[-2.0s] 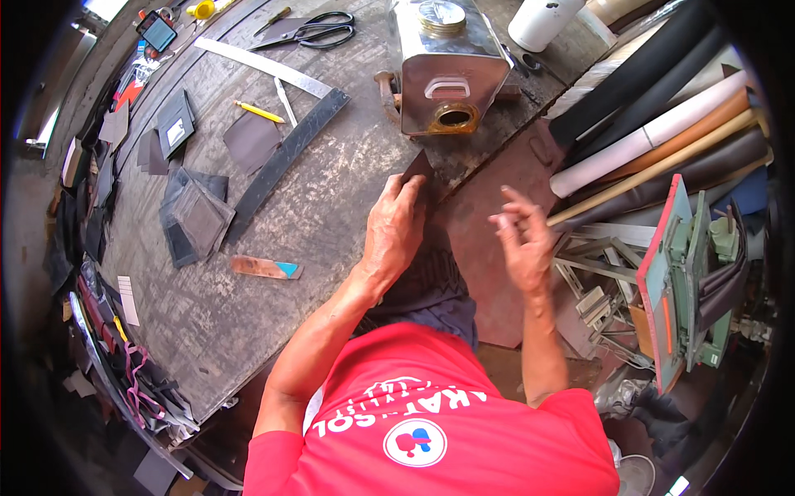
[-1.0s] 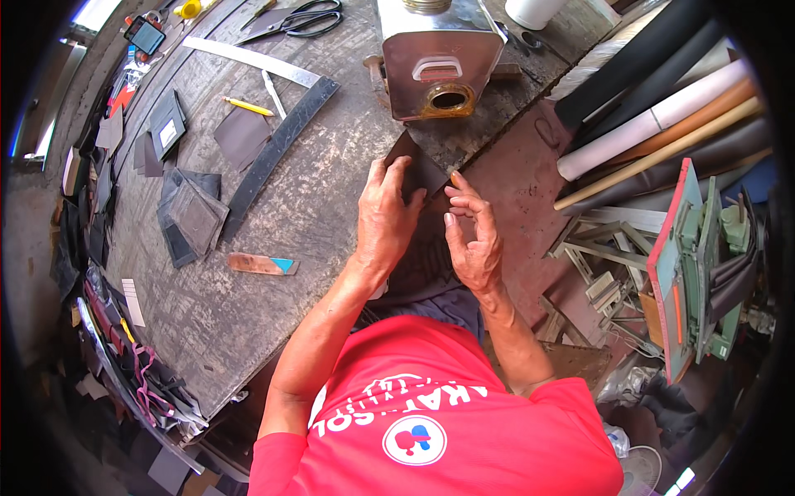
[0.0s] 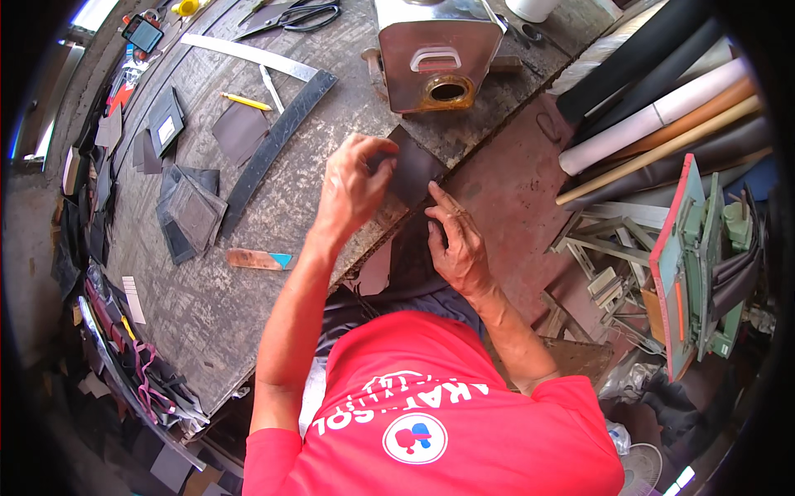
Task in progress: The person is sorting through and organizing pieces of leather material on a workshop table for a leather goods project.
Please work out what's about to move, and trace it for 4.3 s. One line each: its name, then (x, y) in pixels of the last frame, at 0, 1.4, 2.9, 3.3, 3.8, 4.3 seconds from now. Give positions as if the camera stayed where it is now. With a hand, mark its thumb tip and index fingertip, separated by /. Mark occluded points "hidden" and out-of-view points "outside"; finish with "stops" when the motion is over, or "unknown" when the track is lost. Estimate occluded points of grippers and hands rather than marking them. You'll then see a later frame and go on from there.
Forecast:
dark brown leather piece: (411, 167) (454, 168) (393, 187) (395, 194) (438, 236) (381, 188)
left hand: (391, 163)/(391, 149) (444, 163)/(466, 147) (371, 203)/(371, 184) (389, 193)/(402, 182) (419, 267)/(439, 253) (393, 214)/(395, 189)
right hand: (436, 224)/(432, 209) (505, 218)/(512, 206) (404, 259)/(397, 238) (427, 256)/(422, 243) (437, 145)/(450, 118) (449, 155)/(462, 134)

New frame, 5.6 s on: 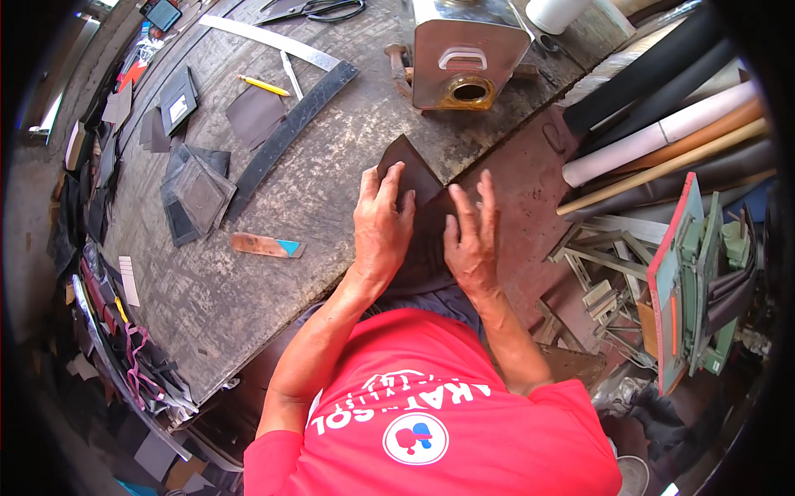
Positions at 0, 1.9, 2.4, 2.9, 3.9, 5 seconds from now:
dark brown leather piece: (409, 174) (423, 181) (268, 394) (256, 356) hidden hidden
left hand: (407, 193)/(398, 163) (420, 205)/(416, 189) (270, 398)/(265, 396) (261, 352)/(239, 367) (252, 275)/(242, 262) (249, 119)/(238, 111)
right hand: (454, 217)/(456, 185) (492, 196)/(500, 167) (358, 165)/(348, 142) (358, 158)/(348, 139) (356, 184)/(345, 164) (375, 182)/(370, 162)

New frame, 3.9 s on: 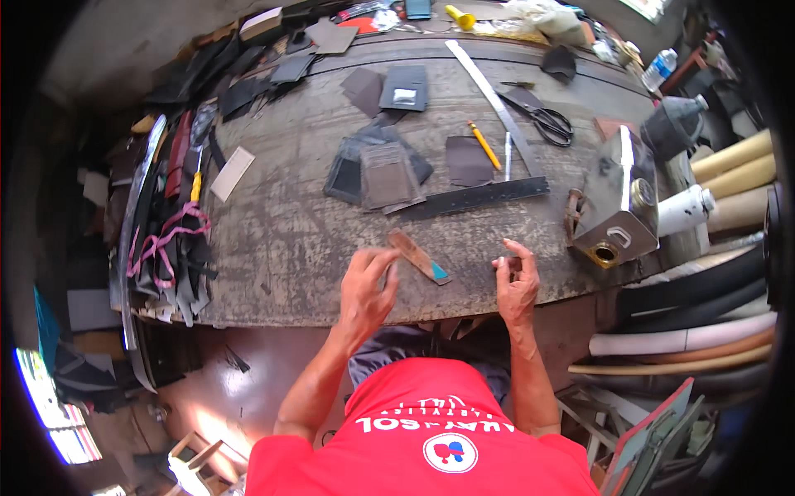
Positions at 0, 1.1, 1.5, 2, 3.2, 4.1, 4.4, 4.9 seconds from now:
gray-brown leather square: (470, 160) (469, 166) (466, 161) (445, 146) (535, 282) (524, 280) stops
left hand: (392, 268)/(396, 253) (455, 157)/(450, 143) (444, 148)/(444, 134) (433, 140)/(432, 132) (525, 295)/(532, 270) (510, 292)/(520, 266) stops
right hand: (502, 262)/(507, 245) (523, 271)/(532, 258) (532, 275)/(538, 261) (576, 294)/(584, 283) (577, 305)/(584, 300) (533, 323)/(545, 303) (528, 334)/(538, 320) (517, 328)/(526, 315)

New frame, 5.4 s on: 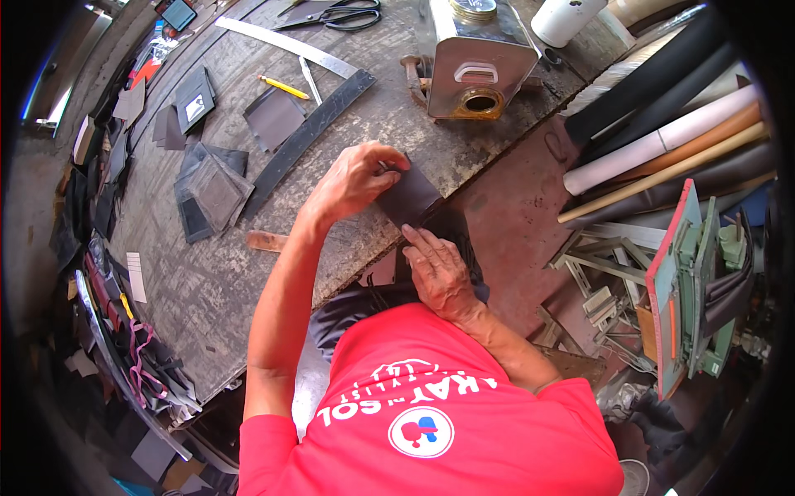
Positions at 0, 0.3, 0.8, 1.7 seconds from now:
gray-brown leather square: (406, 193) (410, 199) (472, 201) (416, 190)
left hand: (395, 179)/(401, 165) (398, 193)/(410, 188) (439, 214)/(461, 192) (402, 207)/(401, 189)
right hand: (418, 263)/(412, 249) (471, 229)/(475, 217) (469, 152)/(482, 132) (475, 187)/(509, 162)

